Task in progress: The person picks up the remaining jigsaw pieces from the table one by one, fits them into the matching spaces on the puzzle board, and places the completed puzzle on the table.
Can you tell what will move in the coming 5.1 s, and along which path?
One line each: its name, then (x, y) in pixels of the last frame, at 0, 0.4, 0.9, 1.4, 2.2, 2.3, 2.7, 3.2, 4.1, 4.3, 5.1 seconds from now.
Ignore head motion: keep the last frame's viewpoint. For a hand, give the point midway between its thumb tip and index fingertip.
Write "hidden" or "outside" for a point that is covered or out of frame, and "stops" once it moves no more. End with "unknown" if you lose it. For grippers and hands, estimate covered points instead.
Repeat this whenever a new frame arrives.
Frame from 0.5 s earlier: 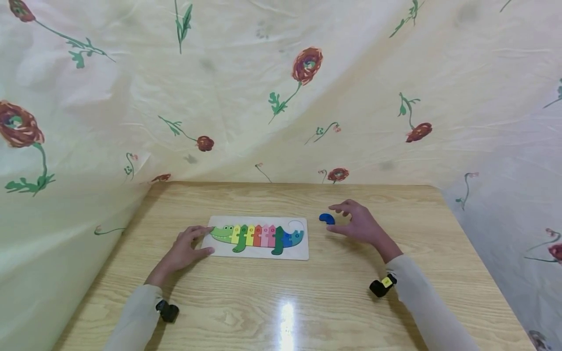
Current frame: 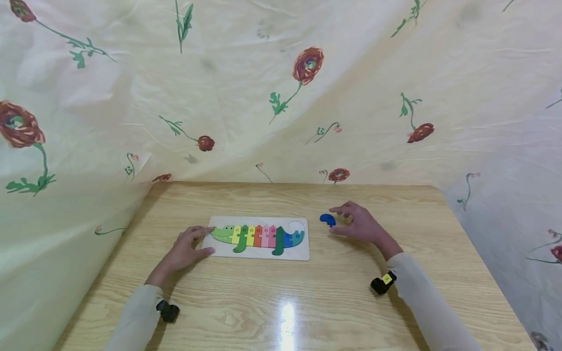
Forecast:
dark blue crocodile tail puzzle piece: (328, 218) (328, 218) (328, 218) (328, 218) (328, 217) (327, 215) (321, 213) (309, 216) (298, 222) stops
right hand: (339, 220) (339, 221) (338, 221) (338, 222) (337, 221) (337, 220) (331, 218) (319, 219) (308, 225) stops

